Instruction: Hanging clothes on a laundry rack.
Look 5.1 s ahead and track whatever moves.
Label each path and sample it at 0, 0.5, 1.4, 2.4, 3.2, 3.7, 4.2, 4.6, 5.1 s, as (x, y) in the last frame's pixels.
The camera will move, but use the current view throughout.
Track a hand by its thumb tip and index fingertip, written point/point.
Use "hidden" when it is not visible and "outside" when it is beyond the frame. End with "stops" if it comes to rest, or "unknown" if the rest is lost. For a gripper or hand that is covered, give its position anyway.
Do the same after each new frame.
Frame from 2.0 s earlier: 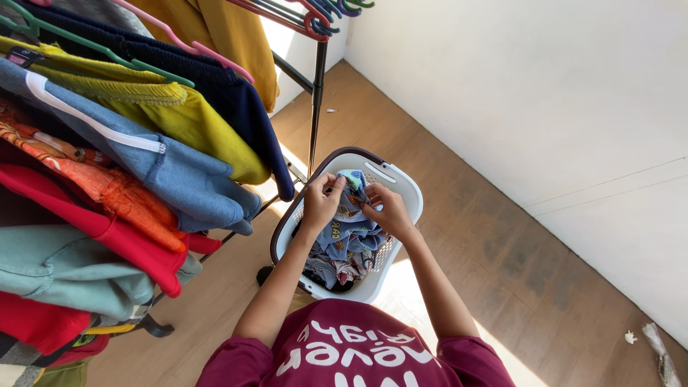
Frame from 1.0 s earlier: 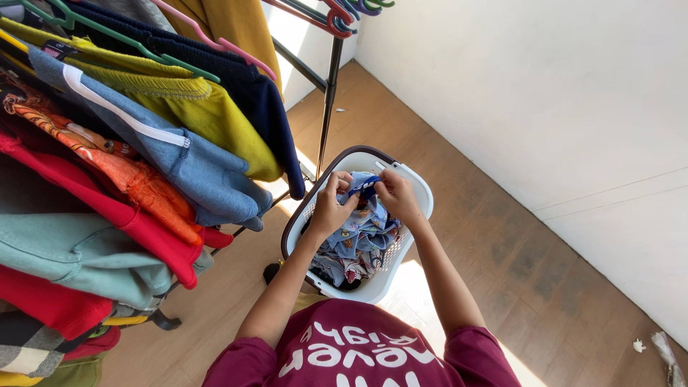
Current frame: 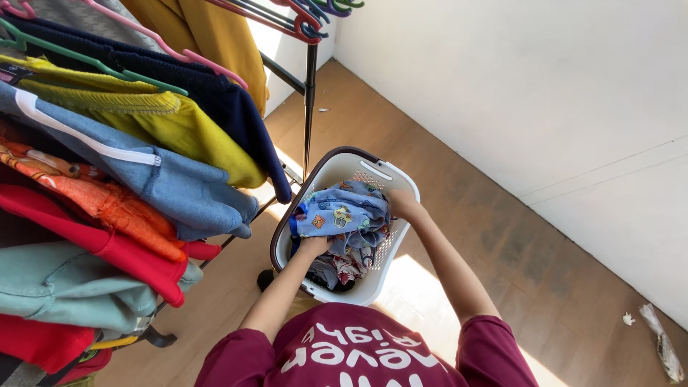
blue cartoon-print pants: (342, 213) (344, 204) (326, 216) (330, 215) (347, 212) (342, 210) (354, 193) (356, 187) (345, 186)
dark blue plastic hanger: hidden hidden (383, 158) (382, 155) (400, 178) (399, 169) (419, 155) (467, 109) (499, 104)
left hand: (337, 238)/(334, 218) (339, 224)/(332, 205) (307, 181)/(310, 178) (275, 177)/(290, 176) (328, 193)/(305, 186) (310, 202)/(294, 176) (333, 153)/(334, 143) (352, 137)/(351, 133) (342, 130)/(347, 129)
right hand: (390, 202)/(389, 203) (379, 203)/(379, 188) (367, 183)/(380, 175) (389, 181)/(380, 167) (398, 174)/(387, 177) (405, 176)/(389, 163) (409, 151)/(403, 148) (489, 111)/(483, 109) (523, 119)/(511, 112)

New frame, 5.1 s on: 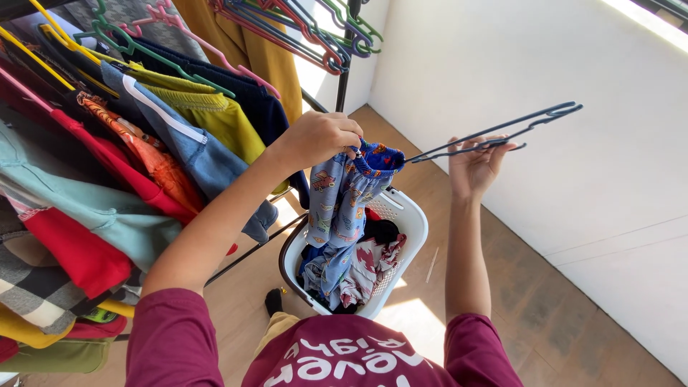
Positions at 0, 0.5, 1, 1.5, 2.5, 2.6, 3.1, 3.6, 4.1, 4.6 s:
blue cartoon-print pants: (349, 193) (340, 197) (361, 209) (367, 213) (485, 115) (455, 111) (414, 144) (396, 123) (403, 115) (374, 120)
dark blue plastic hanger: (495, 134) (432, 146) (390, 159) (373, 162) (510, 21) (526, 5) (440, 32) outside outside outside
left hand: (350, 145)/(355, 144) (345, 155)/(347, 149) (333, 175)/(317, 146) (340, 187)/(326, 146) (314, 215)/(312, 213) (317, 215)/(317, 204) (338, 80)/(321, 46) outside/(335, 1) (335, 64)/outside (284, 49)/(278, 14)
right hand: (516, 148)/(505, 141) (469, 145)/(452, 146) (414, 150)/(413, 150) (394, 157)/(392, 155) outside/(602, 10) outside/(574, 14) (445, 1)/(468, 10) (484, 33)/(488, 35) (544, 15)/(525, 17) (449, 13)/(435, 12)

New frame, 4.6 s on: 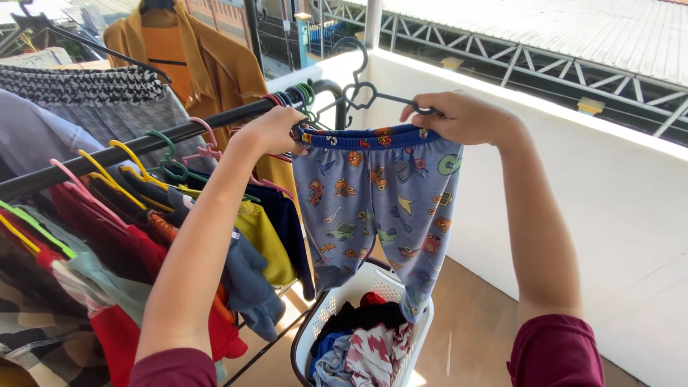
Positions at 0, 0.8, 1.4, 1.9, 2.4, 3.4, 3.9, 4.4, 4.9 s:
blue cartoon-print pants: (378, 193) (338, 214) (328, 243) (345, 274) (340, 231) (292, 187) stops
dark blue plastic hanger: (361, 99) (254, 144) (265, 148) stops
left hand: (303, 155)/(298, 133) (237, 133)/(211, 131) (245, 124)/(233, 116) (249, 123)/(237, 117) (244, 127)/(228, 122) (196, 149)/(170, 140) (114, 151)/(92, 120) outside outside
right hand: (417, 118)/(407, 119) (316, 151)/(318, 153) (311, 177)/(293, 156) (306, 215)/(300, 201) (327, 235)/(325, 225) (332, 195)/(342, 205) (177, 172)/(192, 164) outside outside

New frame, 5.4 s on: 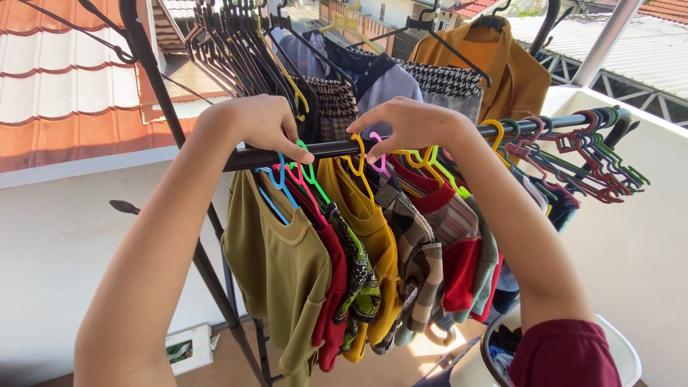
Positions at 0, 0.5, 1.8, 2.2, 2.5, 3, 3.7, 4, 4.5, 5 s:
green patterned garment on green hanger: (357, 269) (365, 295) stops
mustard top on yellow hanger: (376, 253) (372, 268) (403, 292) stops
plaid shirt on pink hanger: (417, 253) (407, 252) (441, 275) stops
red-sleeved striped top on yellow hanger: (454, 242) (454, 242) (468, 243) (495, 272) stops
pale teal top on lime hanger: (484, 253) (484, 253) (498, 243) (506, 257) (527, 270) stops
red sweatshirt on pink hanger: (492, 285) (492, 285) (492, 285) (515, 229) (516, 230) (513, 237) (542, 254) stops
orange printed garment on yellow hanger: (485, 246) (485, 246) (485, 246) (485, 246) (548, 211) (537, 227) (552, 242) stops
blue white-trimmed top on yellow hanger: (532, 193) (532, 193) (532, 193) (532, 193) (532, 193) (532, 193) (582, 214) (559, 213) (546, 243) (546, 243)
yellow-green pants on green hanger: (520, 245) (520, 245) (520, 245) (520, 245) (520, 245) (520, 245) (520, 245) (569, 220) (534, 248) (517, 254)
left hand: (307, 166)/(287, 149) (341, 151)/(319, 128) (418, 155)/(395, 139) (454, 148)/(427, 124) (522, 143)/(500, 120) (483, 148)/(470, 124) (528, 141)/(499, 121) (543, 137)/(536, 119) (508, 151)/(493, 130) (570, 142)/(551, 120)
right hand: (368, 166)/(348, 129) (374, 157)/(356, 117) (453, 163)/(428, 132) (496, 139)/(476, 109) (526, 150)/(508, 123) (506, 160)/(483, 127) (566, 133)/(544, 120) (564, 137)/(548, 124) (526, 149)/(509, 124) (599, 137)/(581, 120)

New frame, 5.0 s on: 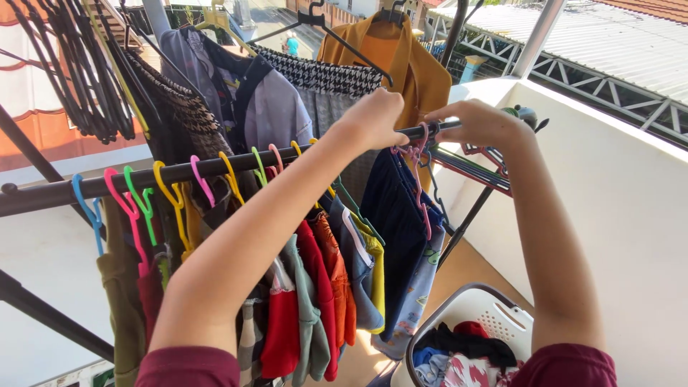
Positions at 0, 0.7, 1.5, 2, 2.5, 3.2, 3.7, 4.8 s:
blue cartoon-print pants: (419, 285) (442, 263) (429, 250) (394, 228) stops
dark blue plastic hanger: (433, 172) (402, 161) (382, 169) (333, 163) stops
red plastic hanger: hidden hidden (464, 163) (475, 171) (527, 261) (546, 356) (549, 341) (483, 302)
small red garment: (470, 330) (470, 330) (470, 330) (470, 330) (470, 330) (485, 343) (485, 337) (485, 348)
navy pants on pink hanger: (396, 226) (400, 230) (397, 253) stops
left hand: (404, 145)/(386, 121) (391, 146)/(389, 120) (379, 151)/(366, 126) (485, 144)/(467, 138) (461, 323)/(460, 319) (482, 351)/(481, 347) (482, 335)/(478, 334) (495, 347)/(482, 331)
right hand: (435, 138)/(423, 119) (408, 145)/(392, 122) (441, 127)/(447, 125) (480, 157)/(491, 165) (556, 286)/(564, 282) (568, 367)/(559, 373) (565, 350)/(554, 353) (492, 326)/(492, 309)

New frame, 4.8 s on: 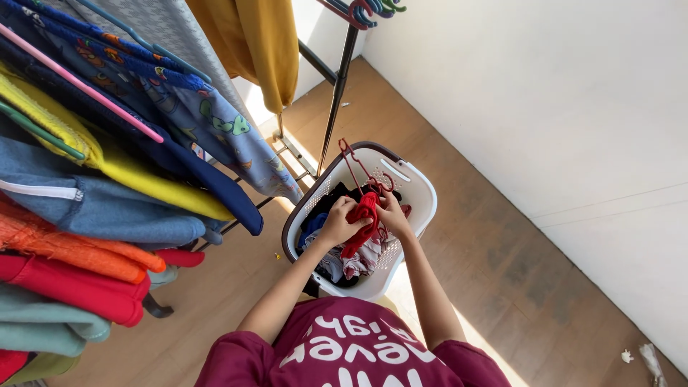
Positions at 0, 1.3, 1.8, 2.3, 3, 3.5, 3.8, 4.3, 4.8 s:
red plastic hanger: (363, 174) (339, 181) (333, 187) (336, 182) (339, 185) (333, 182) stops
small red garment: (363, 220) (337, 224) (333, 235) (339, 228) (337, 244) (330, 231) (349, 220) (358, 209) (360, 209)
left hand: (371, 220)/(362, 204) (317, 205)/(329, 207) (321, 221)/(322, 216) (306, 215)/(331, 215) (323, 214)/(340, 219) (322, 193)/(326, 200) (336, 222)/(342, 221) (344, 231)/(340, 225) (329, 209)/(335, 207)
right hand: (371, 197)/(374, 179) (357, 219)/(351, 218) (347, 228)/(338, 224) (374, 222)/(358, 213) (359, 222)/(346, 223) (353, 257)/(340, 244) (375, 230)/(377, 231) (353, 242)/(359, 225) (353, 240)/(363, 245)

